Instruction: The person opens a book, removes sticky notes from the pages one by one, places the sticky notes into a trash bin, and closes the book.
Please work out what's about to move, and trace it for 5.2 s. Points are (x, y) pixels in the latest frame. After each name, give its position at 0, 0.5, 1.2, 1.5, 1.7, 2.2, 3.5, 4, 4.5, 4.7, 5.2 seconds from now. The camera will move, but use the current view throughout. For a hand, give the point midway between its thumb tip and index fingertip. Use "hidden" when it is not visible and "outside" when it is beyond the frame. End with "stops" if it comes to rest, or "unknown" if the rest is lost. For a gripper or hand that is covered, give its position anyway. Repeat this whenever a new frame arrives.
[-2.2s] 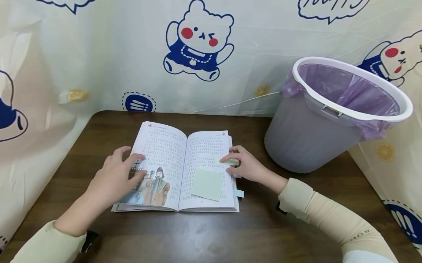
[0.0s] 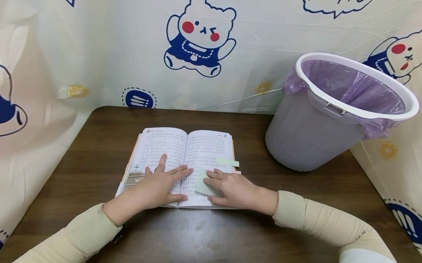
green square sticky note: (206, 182) (210, 178) (213, 175) (213, 176) (214, 173) (219, 169) (232, 157) (236, 147) (241, 135) (244, 129) (254, 117)
right hand: (200, 189) (206, 188) (213, 188) (216, 187) (217, 184) (224, 180) (237, 166) (242, 156) (249, 143) (251, 138) (262, 127)

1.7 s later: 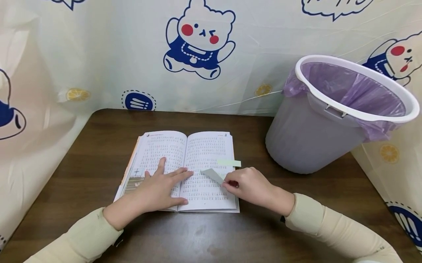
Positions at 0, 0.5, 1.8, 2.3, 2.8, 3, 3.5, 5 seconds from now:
green square sticky note: (213, 176) (218, 172) (232, 159) (236, 150) (240, 137) (244, 131) (254, 119) (328, 69)
right hand: (217, 187) (224, 183) (237, 169) (242, 158) (248, 145) (251, 141) (261, 129) (336, 78)

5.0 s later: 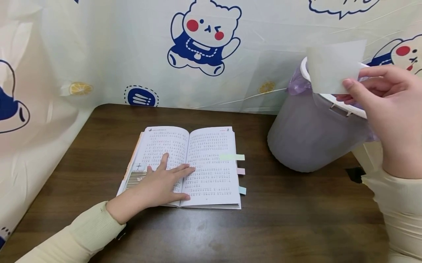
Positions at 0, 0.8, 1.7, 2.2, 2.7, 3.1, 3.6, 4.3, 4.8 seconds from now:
green square sticky note: (335, 68) (360, 73) hidden hidden hidden hidden hidden hidden hidden
right hand: (343, 77) (370, 80) (361, 89) (362, 87) (362, 78) (346, 79) (293, 101) (240, 133) (230, 153)

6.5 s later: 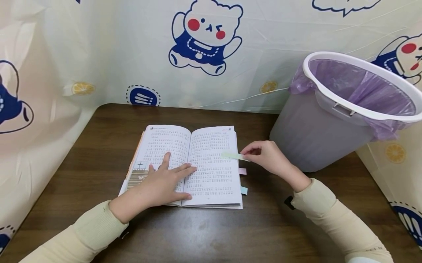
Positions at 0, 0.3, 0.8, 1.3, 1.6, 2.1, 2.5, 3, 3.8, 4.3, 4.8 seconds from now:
narrow green sticky tab: (234, 156) (240, 152) (245, 150) (245, 146) (249, 140) (256, 129) (267, 121) (296, 101) (357, 72) (361, 80) (360, 83)
right hand: (238, 157) (242, 153) (247, 152) (248, 148) (253, 141) (263, 131) (275, 123) (307, 106) (366, 77) (373, 80) (369, 84)

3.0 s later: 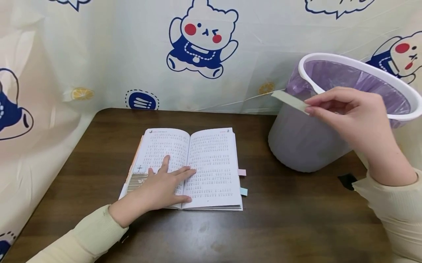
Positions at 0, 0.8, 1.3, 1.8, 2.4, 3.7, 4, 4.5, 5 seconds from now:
narrow green sticky tab: (291, 102) (350, 73) (355, 80) (354, 83) hidden hidden hidden hidden hidden
right hand: (303, 107) (359, 78) (366, 80) (363, 84) (362, 79) (317, 106) (296, 121) (261, 144) (238, 166)

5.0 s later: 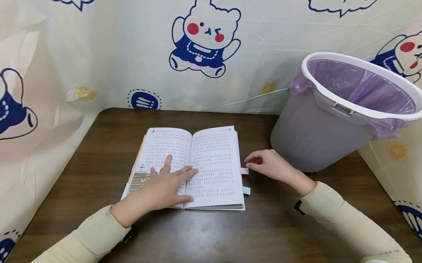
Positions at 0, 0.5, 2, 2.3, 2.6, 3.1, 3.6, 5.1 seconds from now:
narrow pink sticky tab: (245, 171) (244, 169) (217, 157) (215, 158) (217, 160) (217, 164) (217, 164) (222, 164)
left hand: (189, 185) (189, 185) (171, 166) (153, 153) (137, 153) (129, 167) unknown
right hand: (241, 165) (236, 170) (218, 156) (217, 158) (217, 161) (217, 166) (217, 167) (224, 167)

